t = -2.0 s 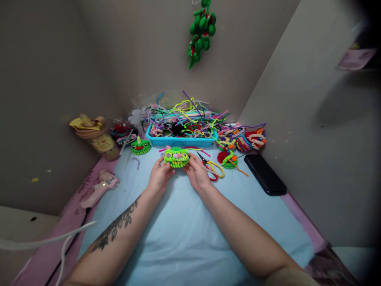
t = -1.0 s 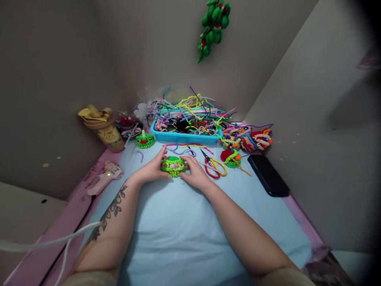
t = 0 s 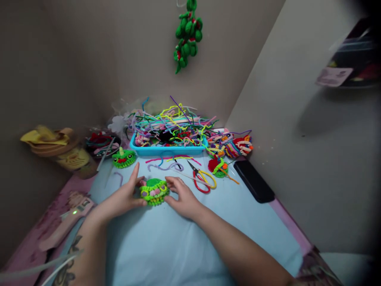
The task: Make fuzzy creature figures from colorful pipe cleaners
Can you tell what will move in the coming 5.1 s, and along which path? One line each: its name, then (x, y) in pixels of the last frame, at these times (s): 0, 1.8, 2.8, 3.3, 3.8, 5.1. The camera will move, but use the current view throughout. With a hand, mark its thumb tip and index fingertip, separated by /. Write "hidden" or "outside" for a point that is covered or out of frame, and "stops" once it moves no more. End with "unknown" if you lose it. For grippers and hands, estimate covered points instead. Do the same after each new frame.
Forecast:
long rose pink pipe cleaner: hidden hidden hidden (199, 114) (184, 132) (180, 138)
left hand: (146, 201)/(136, 165) (130, 177)/(129, 161) (130, 178)/(136, 170) (136, 180)/(142, 171) (134, 179)/(140, 171) (133, 179)/(139, 171)

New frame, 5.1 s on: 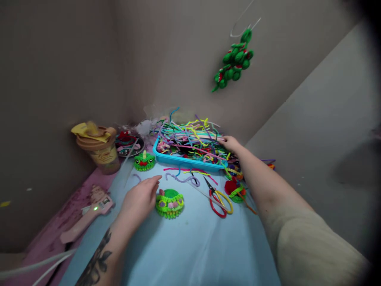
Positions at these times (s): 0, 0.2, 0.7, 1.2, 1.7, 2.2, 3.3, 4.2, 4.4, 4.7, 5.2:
bundle of straight pastel pipe cleaners: (200, 135) (200, 135) (200, 135) (200, 135) (203, 132) (209, 133) (194, 138) (205, 143) (205, 145) (203, 147) (199, 148)
right hand: (220, 142)/(220, 142) (227, 147)/(225, 143) (232, 153)/(227, 153) (218, 143)/(218, 134) (218, 135)/(218, 135) (219, 132)/(222, 138) (208, 146)/(201, 139) (223, 163)/(214, 149) (223, 165)/(214, 157) (210, 161)/(211, 146) (208, 166)/(212, 155)

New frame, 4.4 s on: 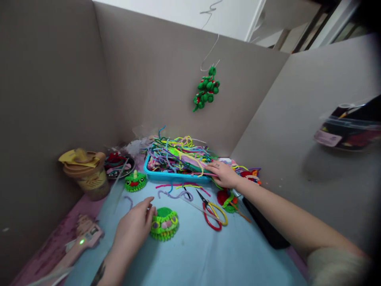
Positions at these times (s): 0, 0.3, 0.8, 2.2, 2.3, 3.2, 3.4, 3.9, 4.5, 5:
long light pink pipe cleaner: hidden hidden hidden (192, 159) (191, 158) (205, 159) (214, 159) (221, 156) (228, 156) (287, 178)
bundle of straight pastel pipe cleaners: (190, 160) (189, 162) (186, 164) (200, 153) stops
left hand: (153, 208)/(154, 199) (153, 208)/(154, 200) (153, 208)/(155, 199) (148, 204)/(151, 199) (148, 204)/(150, 198) (150, 204)/(151, 197) (152, 204)/(152, 197) (152, 205)/(152, 197) (154, 206)/(154, 199) (161, 208)/(161, 196)
right hand: (212, 176)/(204, 169) (200, 173)/(200, 159) (199, 179)/(202, 167) (213, 160)/(210, 160) (210, 161)/(208, 160) (232, 160)/(231, 161) (243, 162)/(243, 162) (249, 153)/(249, 154) (239, 154)/(239, 154) (285, 182)/(272, 175)

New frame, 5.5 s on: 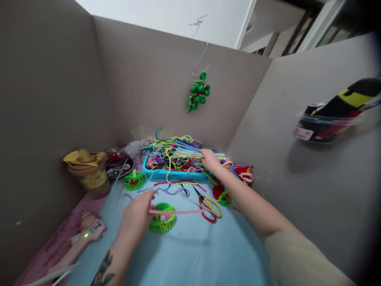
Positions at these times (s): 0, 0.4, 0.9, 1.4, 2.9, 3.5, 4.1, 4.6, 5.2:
long light pink pipe cleaner: (176, 212) (177, 232) (179, 231) (179, 231) (180, 236) (181, 238) (179, 234) (180, 240) (182, 239)
bundle of straight pastel pipe cleaners: (198, 153) (193, 148) (184, 148) (195, 148) stops
wavy lavender pipe cleaner: (173, 192) (173, 192) (173, 192) (173, 192) hidden (175, 168) hidden hidden hidden
magenta pipe cleaner: (180, 184) (180, 184) (180, 184) (180, 184) (171, 181) (187, 169) hidden hidden hidden
neon yellow pipe cleaner piece: (186, 184) (186, 184) (186, 184) (186, 184) (186, 184) (186, 184) (186, 184) (188, 164) hidden
left hand: (149, 206)/(157, 194) (159, 212)/(165, 199) (161, 214)/(167, 200) (161, 214)/(166, 200) (159, 216)/(169, 202) (162, 215)/(170, 203) (161, 216)/(171, 204) stops
right hand: (202, 160)/(195, 154) (209, 154)/(207, 150) (195, 155)/(191, 146) (167, 170)/(168, 169) (175, 181)/(169, 177) (179, 169)/(177, 168) (181, 191)/(178, 187) (187, 176)/(186, 174) (186, 171)/(186, 171)

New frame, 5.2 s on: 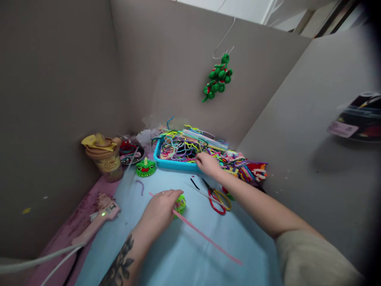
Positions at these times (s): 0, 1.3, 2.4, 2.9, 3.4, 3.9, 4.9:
long light pink pipe cleaner: (193, 226) (186, 234) (186, 198) (181, 199) (158, 237) (156, 239) (169, 175)
left hand: (173, 205)/(184, 194) (176, 212)/(185, 215) (162, 196)/(168, 186) (171, 197)/(173, 188) (193, 213)/(190, 211) (192, 217)/(189, 215) (206, 211)/(202, 206)
right hand: (196, 162)/(196, 162) (143, 188)/(141, 188) (213, 205)/(209, 193) (209, 202)/(204, 203) (201, 210)/(195, 208) (200, 214)/(194, 213) (207, 207)/(204, 209)

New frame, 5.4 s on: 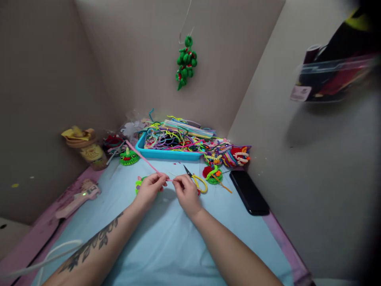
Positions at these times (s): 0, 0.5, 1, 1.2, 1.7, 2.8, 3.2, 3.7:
long light pink pipe cleaner: (148, 163) (160, 159) (179, 162) (187, 167) (192, 163) (196, 167) (198, 172) (201, 175)
left hand: (167, 176)/(168, 180) (169, 188)/(168, 196) (172, 193)/(172, 197) (173, 194)/(173, 193) (172, 187)/(171, 195) (173, 185)/(169, 178) (172, 185)/(168, 180) (170, 184)/(167, 183)

